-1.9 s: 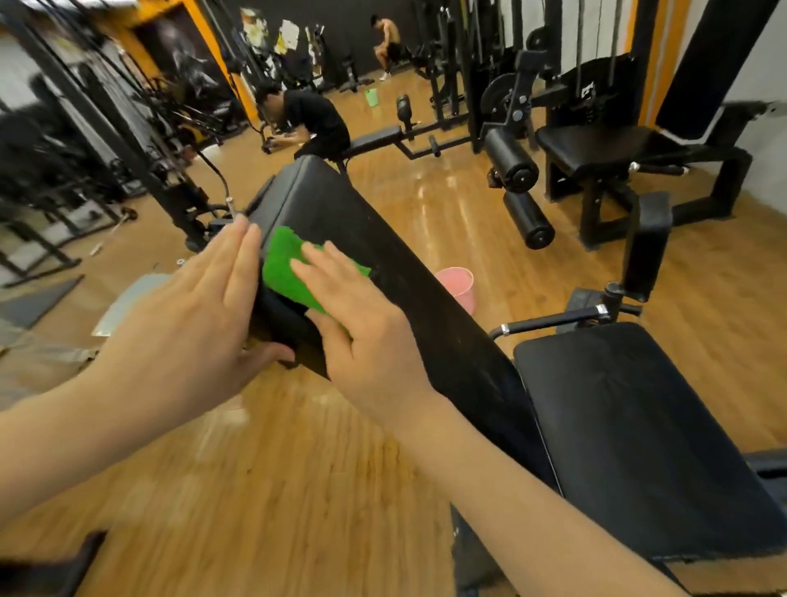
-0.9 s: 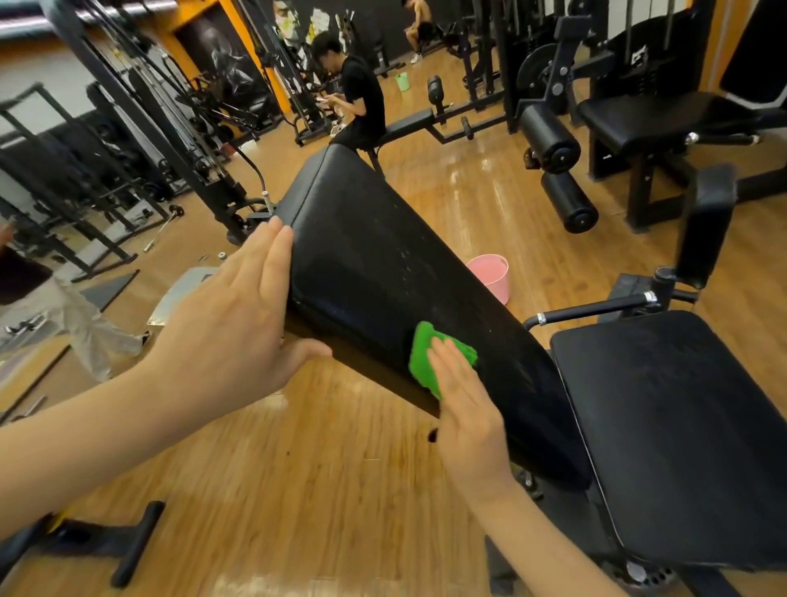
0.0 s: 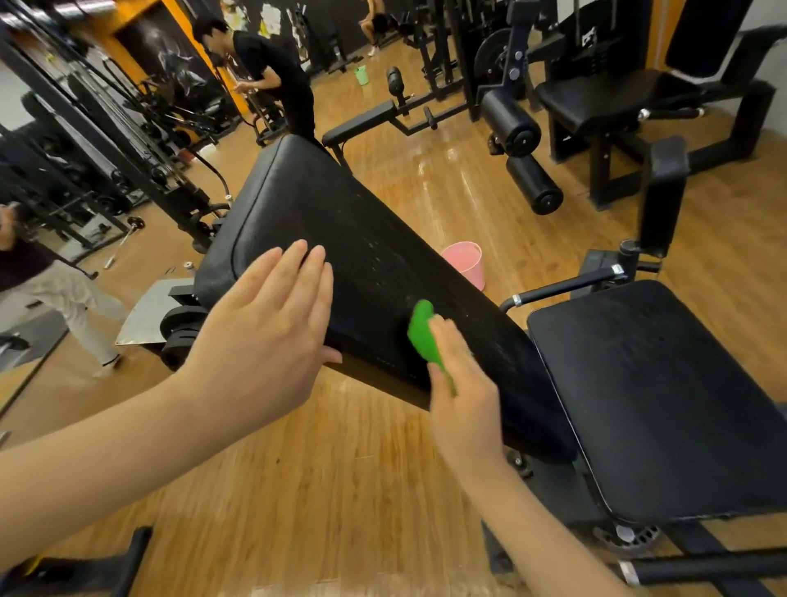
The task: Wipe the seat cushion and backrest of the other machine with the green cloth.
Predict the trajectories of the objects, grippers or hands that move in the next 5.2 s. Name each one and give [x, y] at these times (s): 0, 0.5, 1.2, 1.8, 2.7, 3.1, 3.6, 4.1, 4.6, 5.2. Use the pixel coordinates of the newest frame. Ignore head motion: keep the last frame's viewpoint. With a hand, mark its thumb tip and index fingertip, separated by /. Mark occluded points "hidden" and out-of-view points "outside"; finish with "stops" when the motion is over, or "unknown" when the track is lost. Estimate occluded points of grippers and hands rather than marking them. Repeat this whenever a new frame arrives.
green cloth: [425, 332] [504, 387] [535, 402] [545, 405] [546, 403] [557, 413] [493, 359] [502, 346] [540, 395] [518, 377]
left hand: [346, 314]/[292, 263] [363, 341]/[340, 256] [481, 414]/[465, 341] [506, 411]/[463, 339] [512, 418]/[469, 342] [508, 414]/[463, 339] stops
right hand: [429, 358]/[437, 312] [506, 413]/[512, 376] [540, 425]/[539, 396] [553, 430]/[550, 394] [550, 427]/[549, 391] [560, 428]/[561, 409] [498, 387]/[496, 347] [510, 368]/[509, 331] [554, 420]/[544, 385] [526, 404]/[520, 365]

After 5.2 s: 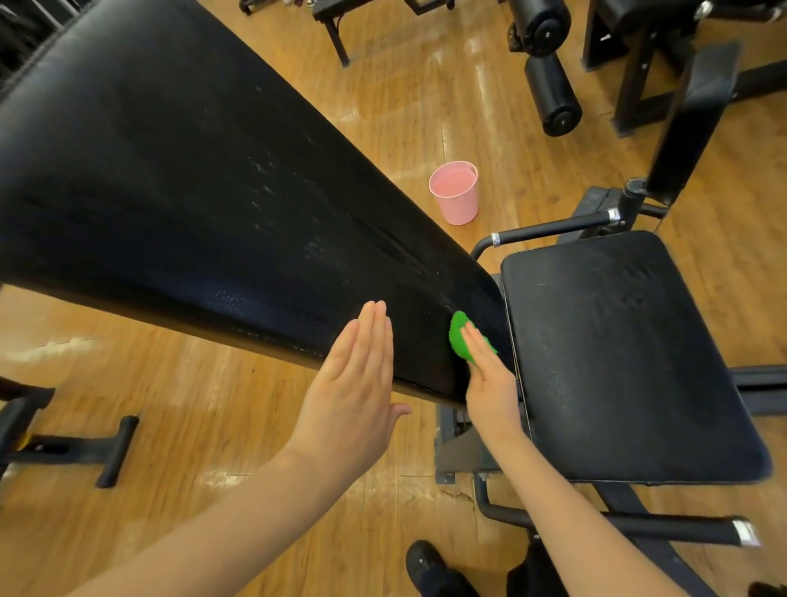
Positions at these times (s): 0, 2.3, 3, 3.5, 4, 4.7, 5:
green cloth: [464, 336] [139, 146] [124, 128] [312, 237] [350, 270] [369, 278] [466, 323]
left hand: [420, 390]/[375, 309] [101, 259]/[143, 218] [109, 260]/[147, 219] [110, 255]/[145, 215] [111, 253]/[143, 215] [224, 297]/[180, 219] [245, 289]/[188, 217]
right hand: [467, 365]/[467, 324] [175, 182]/[129, 126] [161, 154]/[111, 106] [331, 259]/[313, 206] [356, 298]/[346, 250] [376, 305]/[368, 260] [470, 337]/[469, 312]

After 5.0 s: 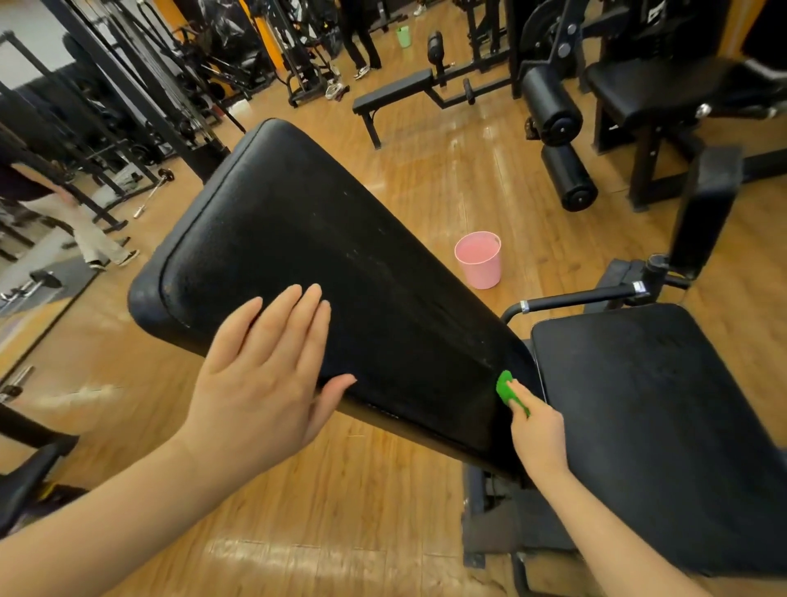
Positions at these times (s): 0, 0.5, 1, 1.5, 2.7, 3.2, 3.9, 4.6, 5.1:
green cloth: [507, 389] [430, 382] [412, 358] [491, 386] [507, 378] [473, 336] [510, 362] [554, 415] [537, 409]
left hand: [336, 355]/[294, 295] [334, 348]/[301, 293] [363, 369]/[313, 305] [421, 388]/[377, 311] [465, 409]/[425, 350] [469, 400]/[423, 350] [467, 401]/[427, 346] [472, 399]/[425, 354] [470, 401]/[425, 353]
right hand: [511, 403]/[509, 378] [434, 404]/[427, 368] [415, 386]/[414, 337] [495, 404]/[495, 372] [514, 401]/[508, 364] [484, 351]/[472, 322] [517, 377]/[510, 348] [563, 423]/[550, 405] [550, 438]/[542, 396]

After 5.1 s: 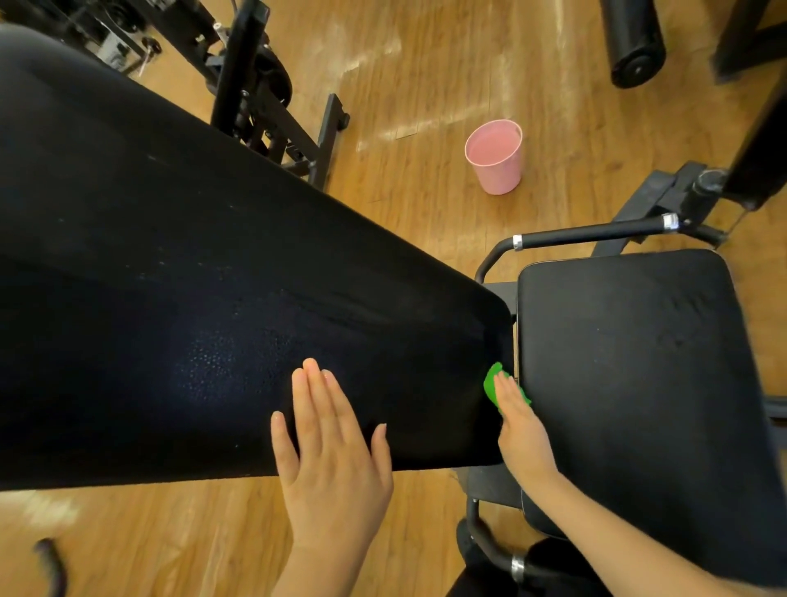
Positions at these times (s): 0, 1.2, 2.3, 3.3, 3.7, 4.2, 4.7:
green cloth: [497, 384] [469, 305] [419, 321] [191, 342] [241, 343] [394, 324] [210, 292]
left hand: [375, 421]/[315, 369] [376, 421]/[320, 368] [265, 453]/[210, 374] [23, 468]/[83, 341] [33, 463]/[73, 347] stops
right hand: [505, 416]/[503, 371] [479, 329]/[469, 291] [426, 350]/[413, 310] [191, 380]/[163, 317] [250, 370]/[231, 313] [394, 342]/[399, 299] [215, 330]/[192, 264]

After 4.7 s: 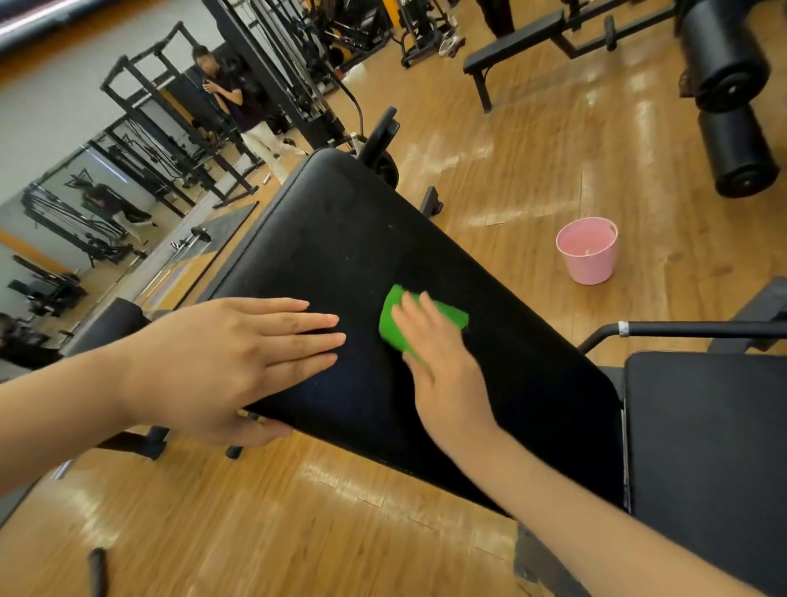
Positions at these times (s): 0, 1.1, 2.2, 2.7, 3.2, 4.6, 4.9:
green cloth: [409, 320] [408, 254] [377, 331] [336, 313] [329, 359] [347, 333] [338, 168]
left hand: [299, 417]/[329, 343] [301, 366]/[310, 334] [276, 341]/[302, 320] [287, 404]/[257, 252] [277, 427]/[247, 231] [285, 425]/[248, 223] [295, 415]/[219, 228]
right hand: [407, 349]/[403, 298] [404, 279]/[400, 238] [385, 352]/[353, 320] [346, 340]/[313, 302] [344, 383]/[298, 360] [361, 356]/[322, 329] [353, 181]/[336, 146]

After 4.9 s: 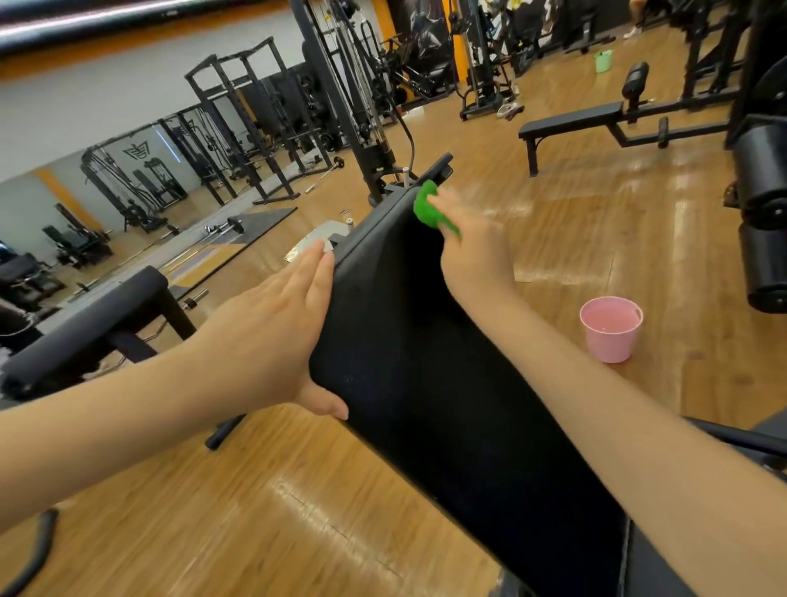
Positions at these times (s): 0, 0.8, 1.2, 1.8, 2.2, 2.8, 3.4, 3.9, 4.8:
green cloth: [430, 207] [386, 232] [445, 294] [466, 247] [425, 216] [381, 231] [416, 222] [531, 368] [506, 369]
left hand: [354, 416]/[331, 236] [354, 422]/[324, 243] [362, 415]/[338, 242] [358, 413]/[350, 250] [360, 410]/[348, 249] [360, 374]/[365, 317] [346, 354]/[363, 324] [350, 350]/[362, 322] [347, 344]/[364, 323]
right hand: [442, 221]/[433, 188] [391, 256]/[363, 221] [453, 310]/[441, 275] [480, 266]/[469, 232] [446, 238]/[429, 201] [404, 242]/[368, 216] [428, 244]/[419, 195] [529, 389]/[531, 354] [504, 394]/[514, 353]

